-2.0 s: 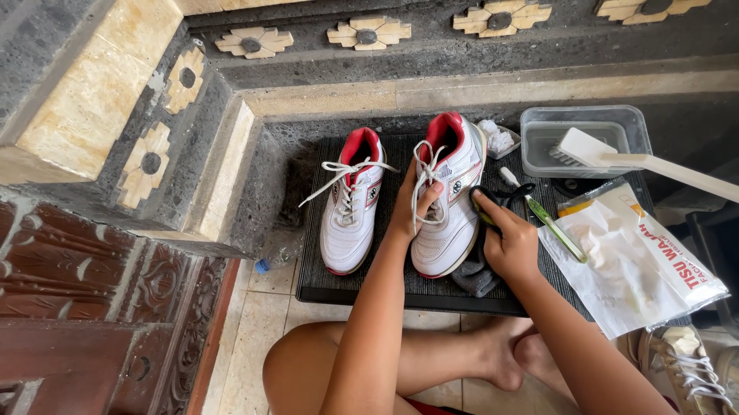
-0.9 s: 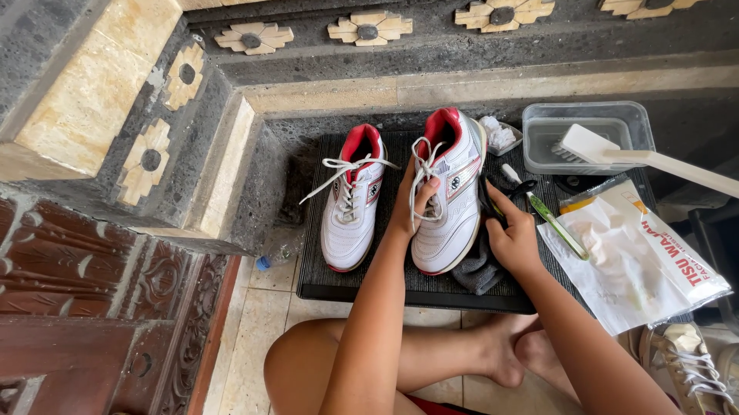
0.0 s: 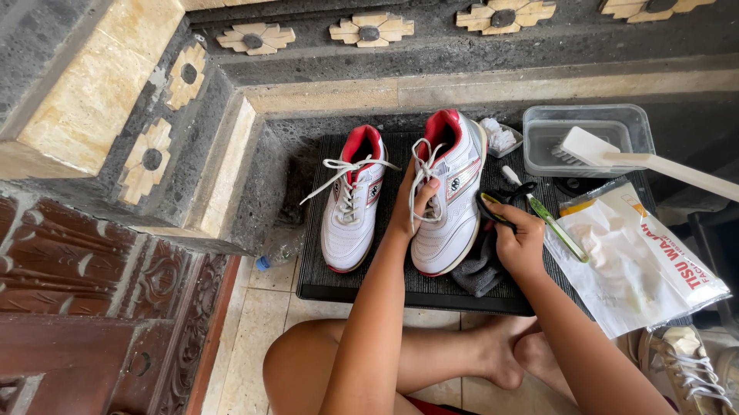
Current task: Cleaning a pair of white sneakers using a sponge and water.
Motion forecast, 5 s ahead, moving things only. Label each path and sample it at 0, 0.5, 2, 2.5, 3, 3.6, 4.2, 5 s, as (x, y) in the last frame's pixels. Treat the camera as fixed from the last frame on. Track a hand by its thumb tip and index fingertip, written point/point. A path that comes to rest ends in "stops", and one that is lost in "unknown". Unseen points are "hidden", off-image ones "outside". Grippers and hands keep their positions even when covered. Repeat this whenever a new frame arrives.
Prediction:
yellow-green and black sponge: (493, 209) (491, 204) (492, 208) (492, 209) (482, 217) (482, 213) stops
right hand: (502, 220)/(487, 207) (500, 224)/(483, 190) (501, 221)/(484, 198) (500, 222)/(484, 198) (495, 229)/(473, 213) (493, 228)/(474, 206) stops

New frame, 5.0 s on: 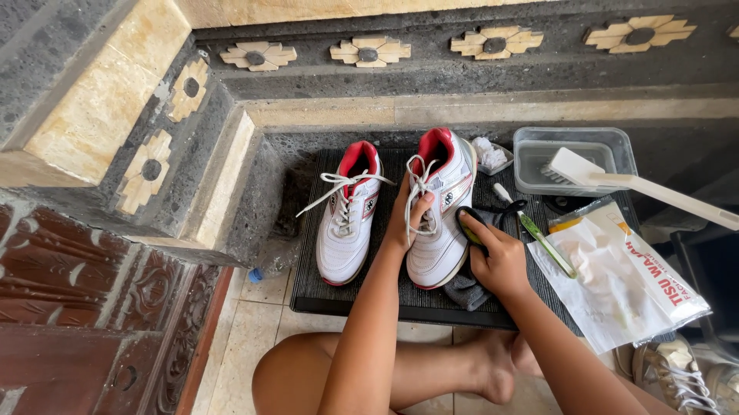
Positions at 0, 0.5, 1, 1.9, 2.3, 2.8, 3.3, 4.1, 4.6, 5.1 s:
right hand: (480, 243)/(462, 218) (480, 244)/(462, 218) (478, 242)/(461, 216) (480, 241)/(461, 215) (480, 241)/(459, 214) (480, 241)/(461, 212) (487, 235)/(468, 206) (486, 236)/(464, 210) (489, 233)/(468, 212) (491, 234)/(473, 208)

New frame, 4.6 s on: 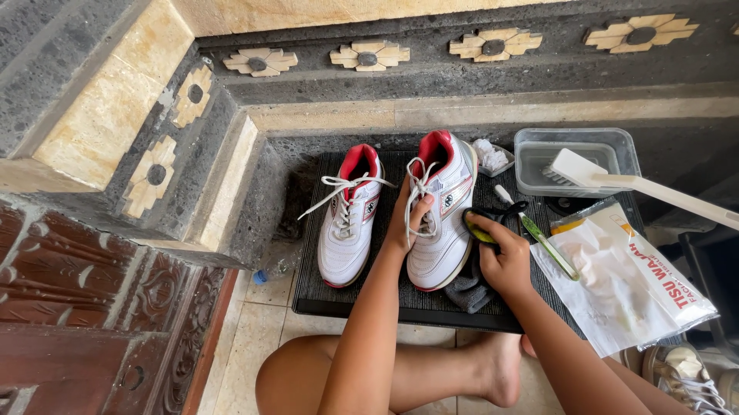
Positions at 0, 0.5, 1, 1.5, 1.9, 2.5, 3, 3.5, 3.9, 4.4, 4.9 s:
yellow-green and black sponge: (479, 227) (483, 223) (485, 223) (484, 222) (485, 225) (484, 221) (487, 221) (487, 221) (469, 237) (478, 224) (466, 236)
right hand: (490, 236)/(468, 215) (492, 237)/(474, 212) (493, 240)/(476, 214) (492, 240)/(478, 213) (494, 239)/(476, 215) (491, 240)/(477, 211) (490, 236)/(479, 212) (489, 238)/(480, 214) (480, 248)/(458, 234) (489, 240)/(469, 213) (480, 248)/(458, 232)

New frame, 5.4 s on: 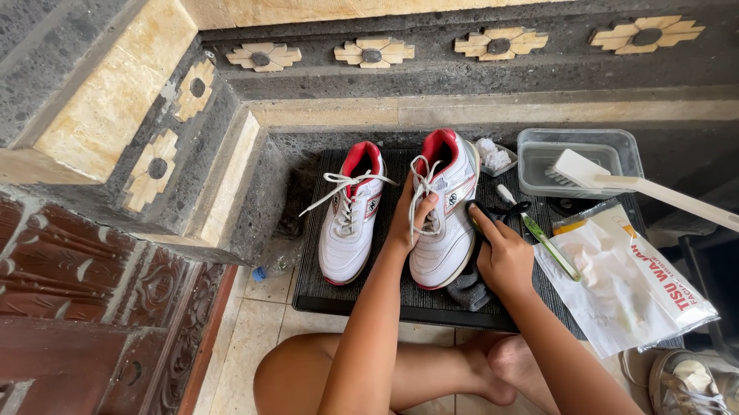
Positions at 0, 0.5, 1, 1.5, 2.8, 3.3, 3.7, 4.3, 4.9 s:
yellow-green and black sponge: (478, 220) (466, 234) (468, 231) (474, 224) (480, 217) (474, 230) (480, 218) (458, 222) (465, 204)
right hand: (493, 236)/(471, 209) (488, 248)/(459, 229) (488, 247)/(458, 226) (488, 243)/(463, 215) (490, 243)/(473, 209) (488, 247)/(465, 224) (489, 244)/(476, 206) (483, 238)/(448, 217) (482, 227)/(457, 197)

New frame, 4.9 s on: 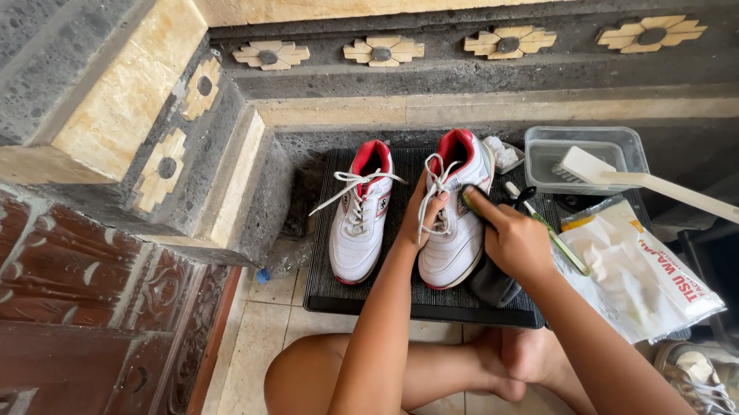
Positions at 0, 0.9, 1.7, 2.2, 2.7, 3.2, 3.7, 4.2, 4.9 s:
yellow-green and black sponge: (475, 202) (486, 177) (465, 196) (489, 181) (491, 185) (489, 171) (485, 205) (485, 193) (471, 239)
dark gray cloth: (495, 271) (501, 257) (500, 264) (500, 260) (499, 261) (500, 253) (486, 273) (491, 271) (499, 238)
left hand: (453, 190)/(435, 154) (451, 194)/(434, 155) (451, 193)/(433, 154) (448, 194)/(430, 156) (444, 195)/(430, 160) (441, 200)/(430, 164) (431, 188)/(419, 155) (426, 190)/(421, 164) (430, 181)/(414, 154)
right hand: (491, 225)/(467, 195) (503, 205)/(476, 170) (484, 217)/(453, 191) (504, 209)/(483, 175) (508, 212)/(485, 176) (507, 199)/(483, 158) (493, 237)/(480, 199) (490, 226)/(483, 179) (484, 270)/(463, 230)

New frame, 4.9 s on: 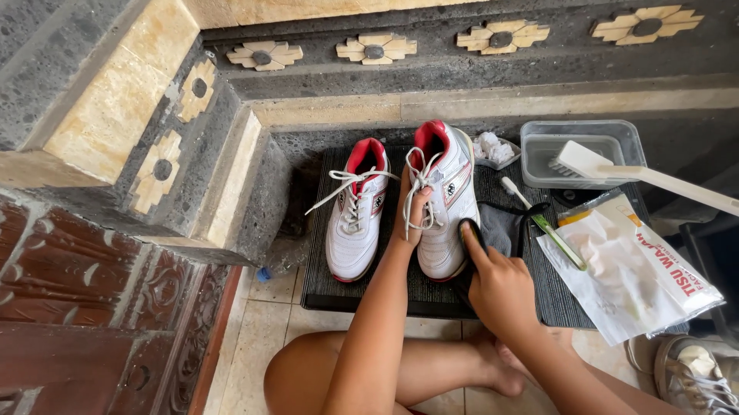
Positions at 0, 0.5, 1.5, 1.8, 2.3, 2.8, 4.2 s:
yellow-green and black sponge: (471, 237) (475, 209) (482, 215) (484, 207) (484, 236) (486, 229) (515, 252)
dark gray cloth: (499, 236) (491, 270) (488, 273) (485, 268) (487, 269) (488, 266) (512, 244)
left hand: (430, 180)/(414, 153) (440, 184)/(418, 154) (442, 180)/(415, 145) (446, 187)/(426, 153) stops
right hand: (485, 268)/(463, 228) (494, 243)/(465, 202) (498, 245)/(477, 202) (498, 237)/(479, 194) (499, 255)/(466, 231) (506, 250)/(476, 227) (504, 275)/(505, 250)

